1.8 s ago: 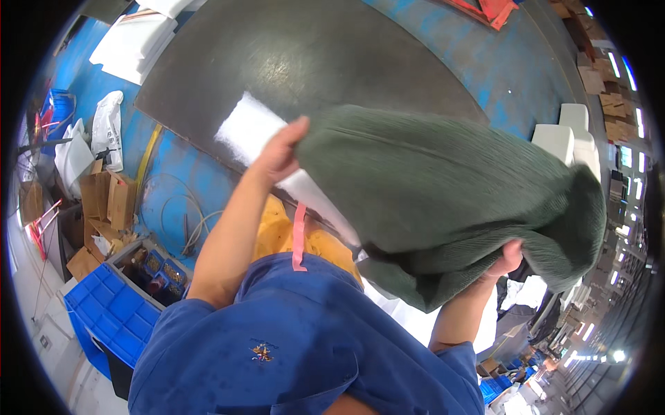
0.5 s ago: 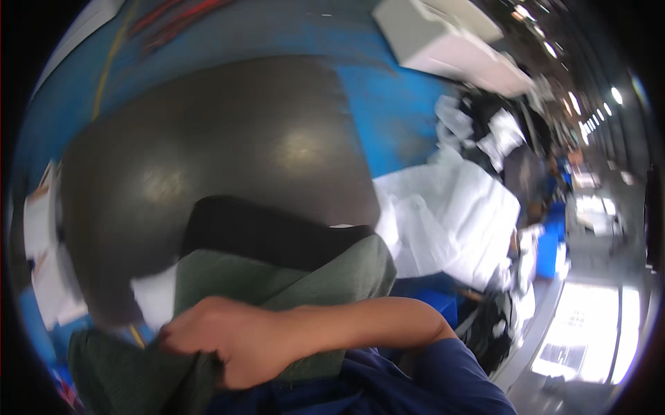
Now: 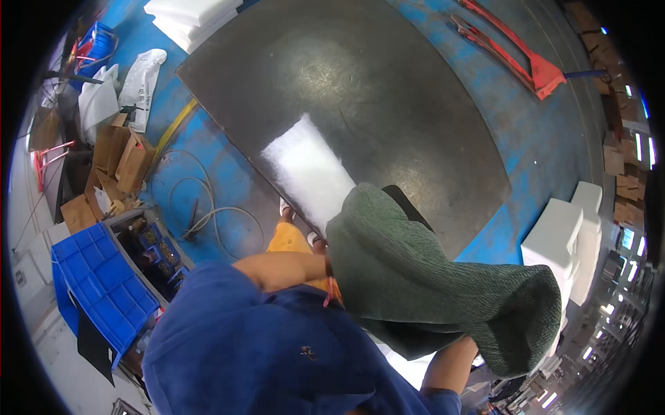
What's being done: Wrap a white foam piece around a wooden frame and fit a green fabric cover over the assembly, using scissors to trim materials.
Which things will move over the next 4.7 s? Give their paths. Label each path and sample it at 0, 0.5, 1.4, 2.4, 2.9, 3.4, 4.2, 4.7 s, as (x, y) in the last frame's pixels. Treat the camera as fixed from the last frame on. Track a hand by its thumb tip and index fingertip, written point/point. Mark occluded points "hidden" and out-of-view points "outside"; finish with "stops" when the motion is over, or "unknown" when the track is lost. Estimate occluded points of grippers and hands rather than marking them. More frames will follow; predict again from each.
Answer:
green fabric cover: (426, 285) (361, 261) (320, 211) (314, 214) (318, 220) (328, 218) (323, 240) (361, 232)
wooden frame wrapped in white foam: (314, 176) (314, 176) (314, 176) (292, 138) (292, 142) (296, 146) (367, 197) (425, 257)
left hand: (377, 250)/(389, 267) (308, 166)/(322, 168) (300, 154)/(297, 152) (284, 146)/(287, 160) (284, 152)/(286, 165) (286, 157)/(288, 169) (283, 155)/(291, 165) (284, 132)/(287, 146)
right hand: (459, 304)/(445, 290) (508, 327)/(459, 321) (313, 143)/(317, 151) (291, 145)/(301, 153) (295, 147)/(305, 154) (300, 147)/(309, 153) (421, 223)/(423, 229) (380, 304)/(365, 292)

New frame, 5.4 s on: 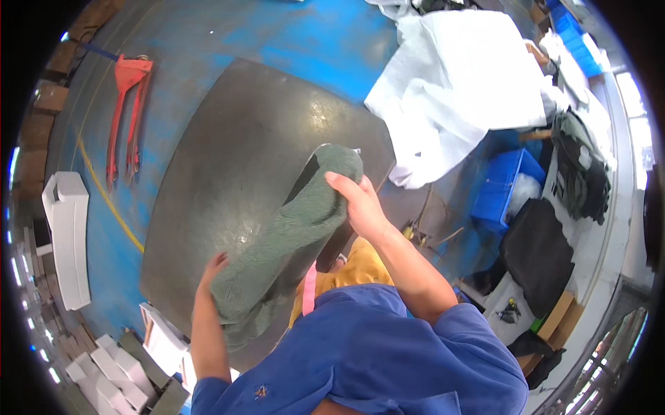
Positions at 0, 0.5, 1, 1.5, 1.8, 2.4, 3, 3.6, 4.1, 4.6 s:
green fabric cover: (283, 244) (325, 192) (313, 223) (316, 218) (318, 217) (322, 213) (318, 213) (322, 223) (339, 219) (301, 219)
wooden frame wrapped in white foam: (317, 154) (345, 164) (348, 163) (349, 164) (349, 163) (353, 162) (351, 166) (350, 172) (346, 168) (316, 222)
left hand: (220, 262)/(222, 257) (303, 186)/(306, 190) (313, 178)/(305, 195) (312, 174)/(308, 197) (328, 160)/(322, 171) (339, 156)/(333, 165) (339, 153)/(332, 165) (341, 160)/(333, 171) (334, 164)/(328, 174) (254, 229)/(252, 231)
right hand: (333, 178)/(322, 182) (306, 173)/(315, 186) (369, 178)/(357, 187) (366, 179)/(355, 185) (364, 177)/(353, 187) (369, 174)/(355, 185) (367, 171)/(356, 184) (366, 178)/(356, 184) (357, 176)/(350, 181) (368, 141)/(363, 144)

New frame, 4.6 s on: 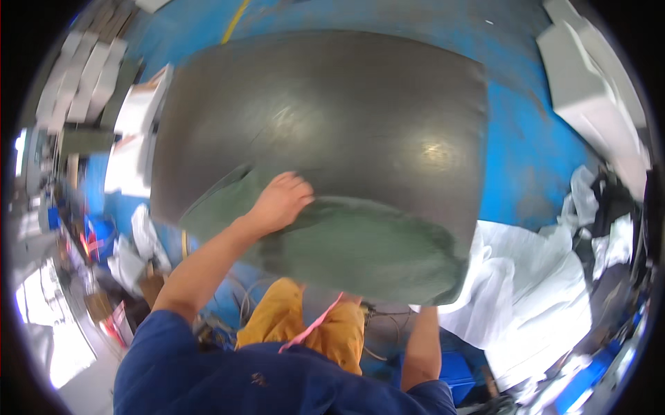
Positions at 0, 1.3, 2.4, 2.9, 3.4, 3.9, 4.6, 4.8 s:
green fabric cover: (343, 244) (234, 267) (283, 230) (253, 233) (254, 230) (258, 235) (269, 247) (265, 256)
wooden frame wrapped in white foam: (343, 244) (235, 205) (243, 210) (225, 213) (228, 210) (231, 207) (237, 208) (240, 209)
left hand: (309, 210)/(305, 206) (150, 263)/(144, 253) (227, 231)/(235, 225) (229, 228)/(236, 228) (228, 220)/(238, 222) (223, 214)/(233, 219) (229, 217)/(240, 223) (231, 220)/(241, 229)
right hand: (448, 271)/(443, 261) (262, 206)/(278, 204) (291, 185)/(310, 204) (226, 202)/(235, 206) (228, 199)/(233, 202) (235, 195)/(241, 198) (238, 197)/(247, 202) (242, 201)/(248, 203)

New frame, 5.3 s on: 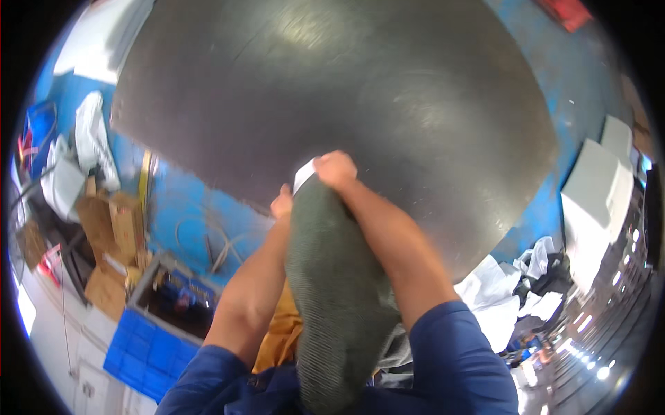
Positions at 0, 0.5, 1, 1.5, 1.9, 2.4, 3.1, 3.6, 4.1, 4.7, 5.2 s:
green fabric cover: (335, 280) (370, 297) (417, 319) (422, 308) (415, 296) (402, 301) (403, 318) (401, 320) (380, 305) (389, 298) (411, 298)
wooden frame wrapped in white foam: (304, 175) (376, 211) (455, 317) (436, 308) (427, 296) (418, 283) (421, 289) (418, 285) (408, 272) (426, 282) (411, 298)
left hand: (290, 183)/(291, 196) (318, 206)/(324, 194) (308, 348)/(297, 340) (457, 389)/(465, 383) (472, 335)/(464, 328) (434, 274)/(420, 259) (431, 286)/(426, 280) (432, 282)/(427, 278) (425, 272)/(417, 266) (399, 235)/(389, 219) (334, 246)/(301, 217)
right hand: (322, 160)/(326, 164) (461, 324)/(447, 327) (459, 333)/(444, 320) (433, 319)/(425, 303) (414, 311)/(406, 296) (407, 299)/(404, 286) (412, 299)/(406, 291) (409, 293)/(401, 287) (397, 278)/(390, 271) (420, 308)/(416, 300) (463, 337)/(461, 323)

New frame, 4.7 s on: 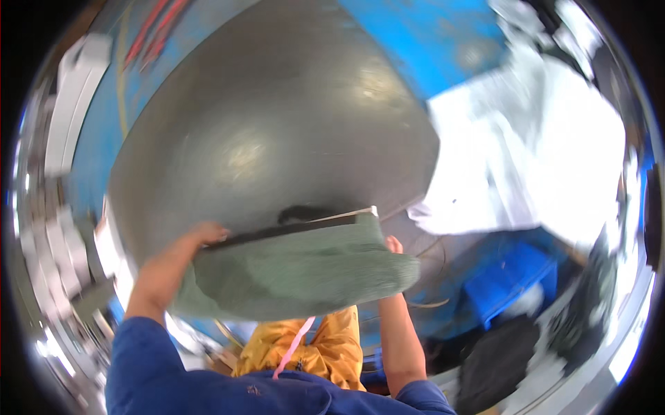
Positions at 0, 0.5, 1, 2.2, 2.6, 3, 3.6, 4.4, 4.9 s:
green fabric cover: (301, 270) (226, 266) (221, 262) (235, 269) (229, 281) (233, 281) (239, 283) (238, 280) (195, 302)
wooden frame wrapped in white foam: (348, 215) (226, 266) (221, 262) (228, 276) (223, 281) (229, 277) (232, 275) (209, 283) (195, 302)
left hand: (226, 234)/(219, 234) (161, 279)/(169, 279) (175, 296)/(173, 286) (230, 291)/(236, 279) (231, 290)/(232, 285) (236, 286)/(244, 280) (239, 286)/(247, 282) (217, 300)/(224, 292) (185, 319)/(186, 310)
right hand: (388, 238)/(382, 236) (414, 220)/(396, 206) (346, 155)/(377, 127) (222, 252)/(233, 249) (214, 272)/(222, 269) (222, 274)/(223, 270) (224, 269)/(227, 267) (211, 271)/(222, 263) (184, 293)/(196, 269)

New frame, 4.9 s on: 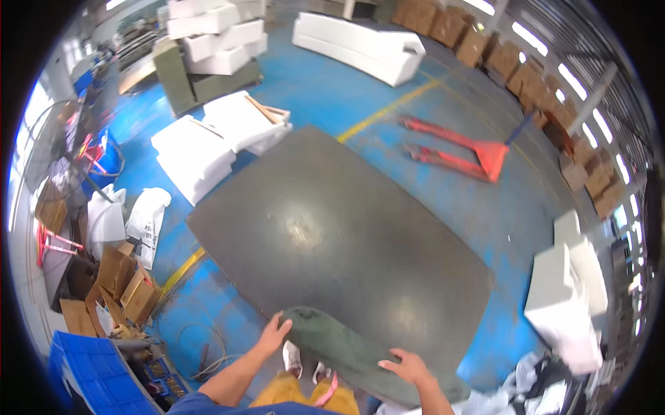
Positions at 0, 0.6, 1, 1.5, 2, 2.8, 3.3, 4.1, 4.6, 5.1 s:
green fabric cover: (353, 353) (369, 380) (345, 380) (337, 370) (342, 378) (334, 378) (338, 379) (340, 379) (337, 376) (347, 385)
wooden frame wrapped in white foam: (353, 353) (380, 356) (363, 350) (346, 340) (357, 343) (348, 342) (350, 342) (350, 343) (350, 341) (358, 347)
left hand: (288, 323)/(286, 314) (273, 349)/(284, 343) (251, 376)/(257, 372) (272, 368)/(268, 367) (280, 340)/(278, 327) (277, 353)/(272, 333) (277, 351)/(272, 333) stops
right hand: (388, 358)/(393, 353) (362, 412)/(361, 409) outside/(358, 413) (360, 406)/(364, 410) (355, 412)/outside outside outside stops

